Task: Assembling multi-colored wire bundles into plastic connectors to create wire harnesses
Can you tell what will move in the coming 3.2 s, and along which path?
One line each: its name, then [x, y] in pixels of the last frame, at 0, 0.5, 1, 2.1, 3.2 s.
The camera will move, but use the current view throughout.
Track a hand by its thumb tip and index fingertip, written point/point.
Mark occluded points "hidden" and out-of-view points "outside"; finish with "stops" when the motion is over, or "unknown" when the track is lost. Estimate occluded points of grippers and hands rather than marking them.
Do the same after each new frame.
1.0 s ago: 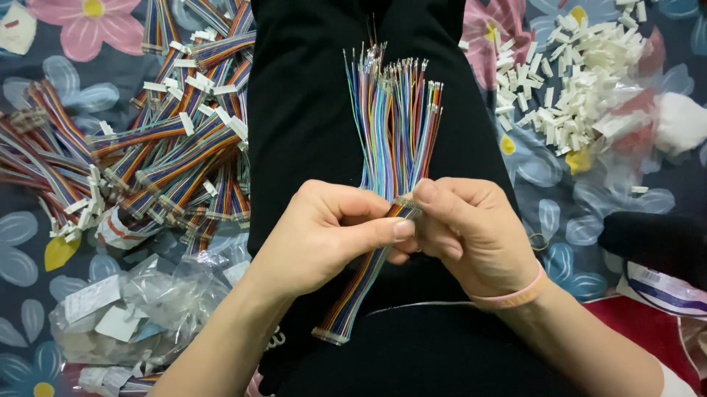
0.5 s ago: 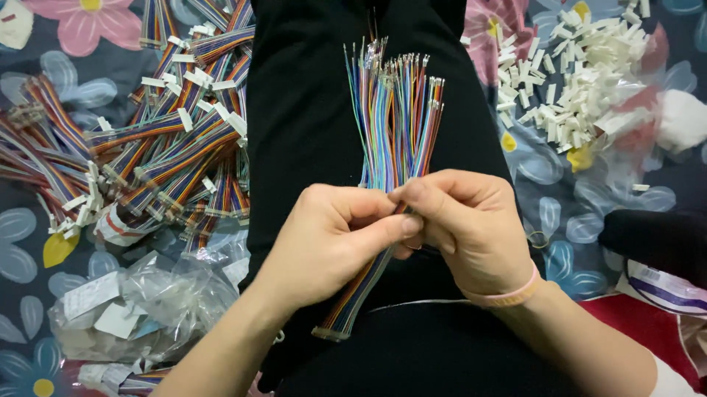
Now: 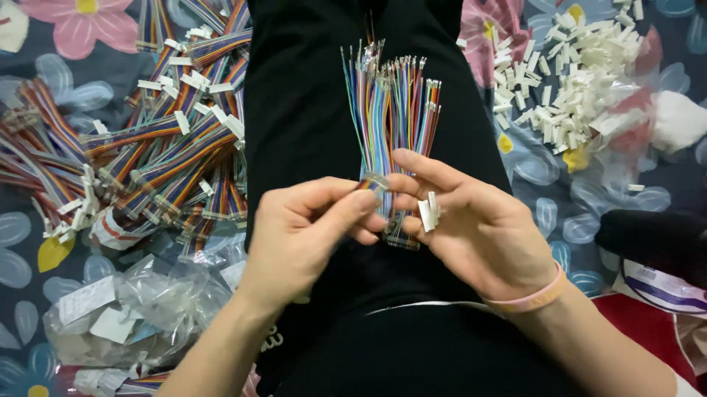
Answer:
rainbow ribbon cable: [374, 190] [382, 225] [401, 240] [323, 272] [317, 271]
small white plastic connector: [429, 211] [406, 206] [395, 225] [403, 234] [400, 238]
left hand: [370, 197]/[381, 208] [380, 233]/[393, 236] [398, 248]/[408, 259] [385, 254]/[377, 276] [387, 253]/[374, 274]
right hand: [436, 203]/[392, 160] [415, 209]/[382, 183] [406, 236]/[382, 220] [408, 241]/[388, 226] [404, 244]/[386, 227]

